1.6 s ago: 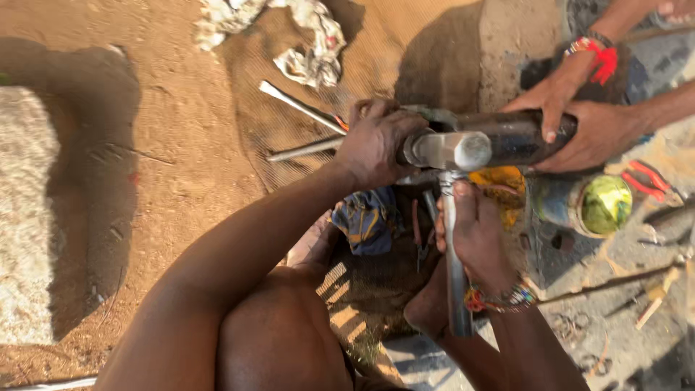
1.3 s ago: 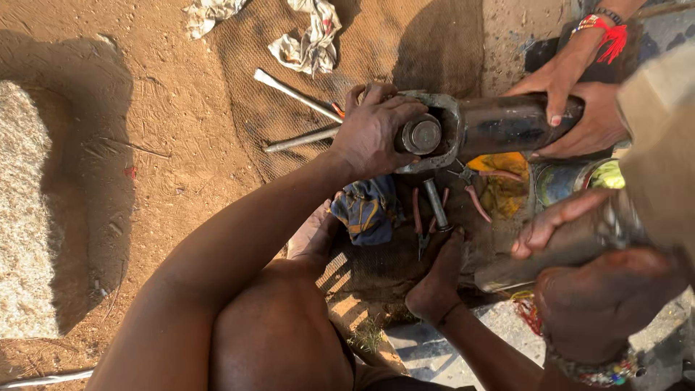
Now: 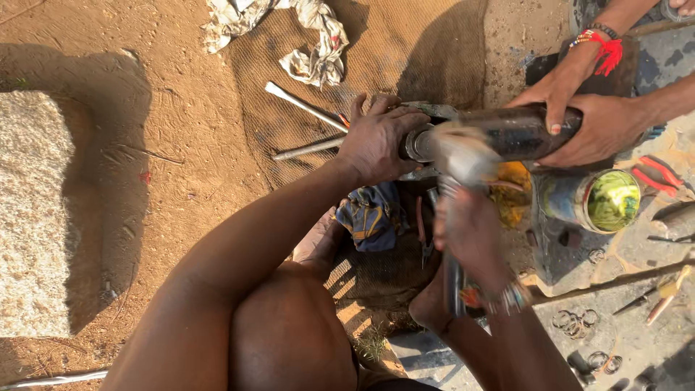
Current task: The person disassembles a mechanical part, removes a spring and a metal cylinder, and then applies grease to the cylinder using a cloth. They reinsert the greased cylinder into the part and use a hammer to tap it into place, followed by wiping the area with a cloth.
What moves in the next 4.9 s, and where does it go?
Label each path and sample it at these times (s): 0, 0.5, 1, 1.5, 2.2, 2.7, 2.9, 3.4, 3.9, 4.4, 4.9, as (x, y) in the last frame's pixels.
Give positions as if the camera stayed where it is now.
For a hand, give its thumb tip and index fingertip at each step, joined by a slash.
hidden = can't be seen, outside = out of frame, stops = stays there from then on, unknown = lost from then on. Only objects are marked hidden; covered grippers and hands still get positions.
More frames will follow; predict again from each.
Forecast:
steel hammer: (454, 195) (626, 279) (631, 256) (640, 184) (653, 272) (517, 177) (682, 244) (547, 191) (450, 204) (651, 301) (641, 204)
drive shaft with universal joint: (489, 133) (472, 136) (467, 134) (467, 128) (468, 133) (462, 135) (468, 134) (462, 131) (488, 143) (464, 135) (462, 130)
left hand: (417, 172)/(425, 120) (412, 173)/(421, 119) (411, 171)/(419, 119) (411, 164)/(418, 113) (414, 169)/(420, 115) (409, 170)/(417, 119) (408, 172)/(416, 119) (406, 171)/(411, 117) (410, 176)/(415, 122) (404, 176)/(412, 122) (405, 172)/(412, 116)
right hand: (464, 211)/(456, 211) (505, 215)/(492, 217) outside/(600, 240) (599, 206)/(554, 211) (670, 239)/(595, 226) (531, 192)/(499, 204) (585, 231)/(542, 222) (530, 221)/(497, 224) (450, 209)/(438, 224) (574, 275)/(556, 249) (605, 242)/(561, 232)

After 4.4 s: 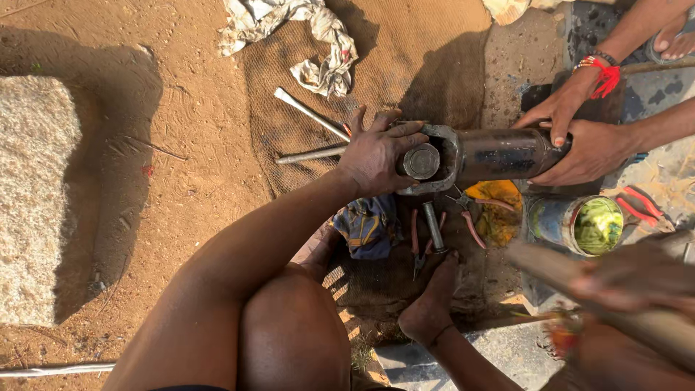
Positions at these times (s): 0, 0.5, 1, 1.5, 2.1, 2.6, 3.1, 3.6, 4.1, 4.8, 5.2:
steel hammer: (641, 320) (636, 231) (434, 228) (372, 274) (385, 281) stops
drive shaft with universal joint: (470, 155) (469, 151) (465, 140) (475, 158) (483, 161) (504, 157) (512, 148) (514, 149) (488, 160) stops
blue and yellow patterned cloth: (367, 226) (367, 226) (367, 226) (367, 226) (372, 218) (386, 219) stops
left hand: (410, 190)/(422, 139) (411, 185)/(423, 133) (410, 187)/(420, 135) (414, 191)/(428, 138) (404, 191)/(422, 130) (397, 199)/(419, 147) (384, 184)/(412, 134) (380, 183)/(406, 137) (375, 177)/(403, 132) (383, 168)/(410, 124) (380, 167)/(410, 126)
right hand: (570, 293)/(554, 268) (600, 265)/(559, 254) (419, 253)/(420, 261) (365, 300)/(380, 300) (358, 226)/(365, 214) (462, 225)/(474, 218) (449, 184)/(445, 175) (451, 186)/(452, 192) (502, 225)/(485, 189) (553, 257)/(566, 251) (554, 266)/(573, 268)

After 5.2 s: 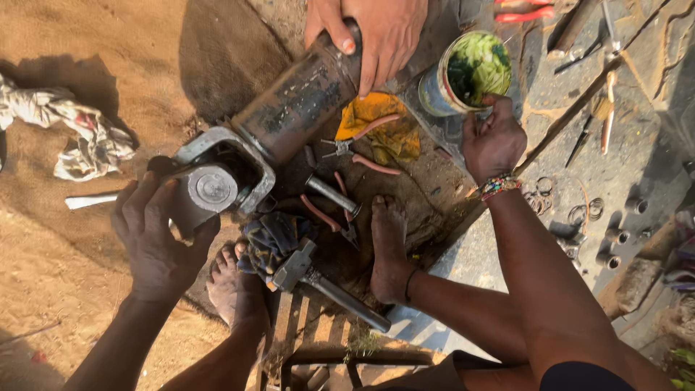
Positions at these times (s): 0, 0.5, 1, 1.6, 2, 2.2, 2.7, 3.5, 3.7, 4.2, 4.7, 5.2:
steel hammer: (323, 286) (323, 286) (323, 286) (323, 286) (323, 286) (323, 286) (323, 286) (327, 250) (328, 249) (440, 375) outside outside
blue and yellow patterned cloth: (271, 241) (271, 241) (271, 241) (272, 237) (285, 242) (292, 246) stops
short steel punch with flared head: (332, 195) (332, 195) (332, 195) (332, 195) (332, 195) (332, 195) (327, 180) (150, 232) (182, 196) (203, 201) (229, 205) (227, 203)
left hand: (212, 215)/(170, 177) (217, 221)/(173, 182) (217, 220)/(171, 184) (228, 228)/(172, 185) (280, 275)/(260, 247) (281, 279)/(281, 253) (230, 243)/(203, 233) (206, 226)/(189, 204) (207, 193)/(208, 174) (237, 197)/(226, 163) (248, 202)/(239, 172) (245, 203)/(231, 166)
right hand: (470, 111)/(486, 97) (459, 96)/(476, 89) (444, 105)/(483, 60) (278, 232)/(273, 205) (297, 248)/(292, 244) (303, 252)/(298, 244) (348, 202)/(343, 171) (337, 279)/(345, 253) (343, 273)/(348, 259) (413, 348)/(404, 332) (276, 294)/(304, 276) (383, 320)/(386, 319)

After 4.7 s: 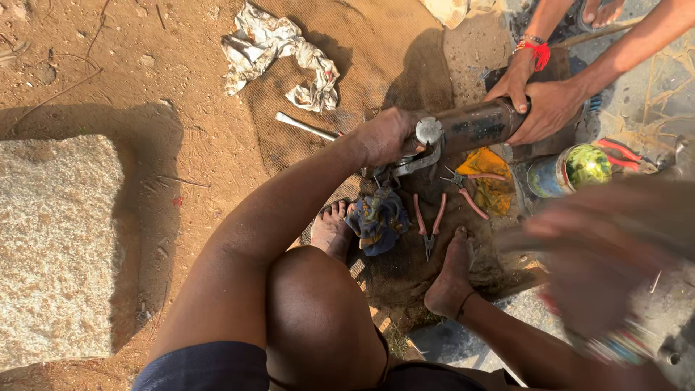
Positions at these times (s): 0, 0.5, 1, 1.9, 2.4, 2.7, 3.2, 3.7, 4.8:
steel hammer: (630, 226) (660, 292) (479, 201) (505, 173) (474, 204) (460, 218) (408, 263) (401, 268) (389, 259)
drive shaft with universal joint: (454, 130) (454, 130) (454, 130) (454, 130) (454, 130) (454, 130) (454, 130) (454, 130) (442, 106)
blue and yellow patterned cloth: (379, 222) (379, 222) (379, 222) (379, 222) (379, 222) (379, 222) (379, 222) (377, 212) (420, 145)
short steel punch with flared head: (427, 134) (428, 131) (432, 148) (425, 126) (430, 136) (418, 141) (384, 78) hidden (306, 166)
left hand: (422, 147)/(430, 128) (423, 144)/(429, 122) (424, 149)/(428, 120) (417, 147)/(430, 118) (424, 154)/(432, 129) (415, 152)/(418, 127) (394, 99)/(390, 89) (340, 200)/(344, 198) (389, 147)/(357, 90)
right hand: (456, 174)/(464, 184) (510, 226)/(500, 238) (464, 199)/(461, 217) (489, 199)/(485, 205) (461, 232)/(466, 242) (437, 237)/(445, 240) (407, 287)/(418, 285) (393, 257)/(392, 273) (418, 133)/(422, 120)

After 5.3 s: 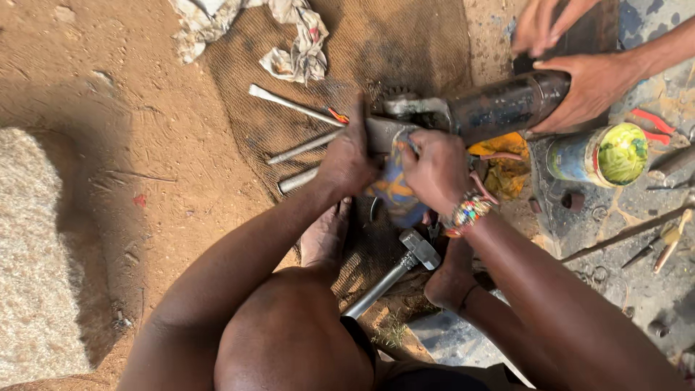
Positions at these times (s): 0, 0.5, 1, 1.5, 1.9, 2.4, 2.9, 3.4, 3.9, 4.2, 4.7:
drive shaft with universal joint: (462, 116) (438, 116) (457, 106) (445, 113) (451, 116) (464, 122) (470, 116) (476, 98) (472, 102) (461, 106) (488, 102)
blue and yellow patterned cloth: (400, 185) (436, 149) (477, 126) (406, 174) (394, 173) (423, 187) (437, 172) (430, 159) (425, 166) (411, 171) (397, 182)
left hand: (377, 160)/(350, 91) (386, 157)/(355, 89) (378, 157)/(352, 92) (383, 152)/(349, 89) (374, 152)/(347, 88) (380, 152)/(348, 104) (380, 151)/(363, 143) (392, 131)/(367, 122) (391, 125)/(361, 114) (385, 124)/(355, 117) (381, 117)/(358, 111)
right hand: (403, 145)/(409, 142) (444, 137)/(438, 119) (400, 142)/(404, 124) (422, 158)/(424, 137) (406, 168)/(402, 145) (446, 177)/(455, 182) (509, 112)/(488, 101) (511, 101)/(490, 89) (520, 102)/(494, 86) (502, 119)/(465, 108) (402, 201)/(404, 201)

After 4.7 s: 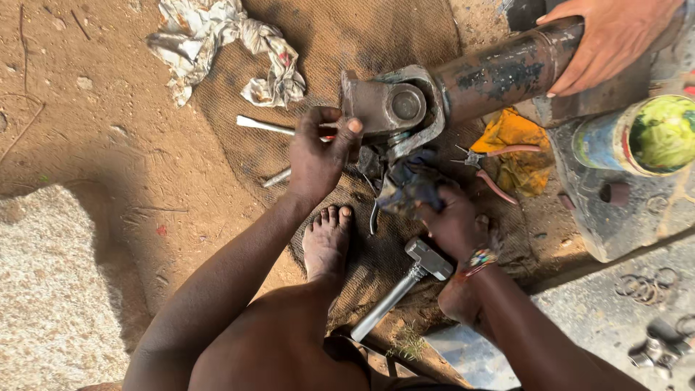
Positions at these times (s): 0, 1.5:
drive shaft with universal joint: (458, 90) (468, 105)
blue and yellow patterned cloth: (410, 185) (368, 160)
left hand: (357, 126)/(341, 122) (408, 108)/(415, 103)
right hand: (418, 204)/(421, 203) (490, 234)/(486, 219)

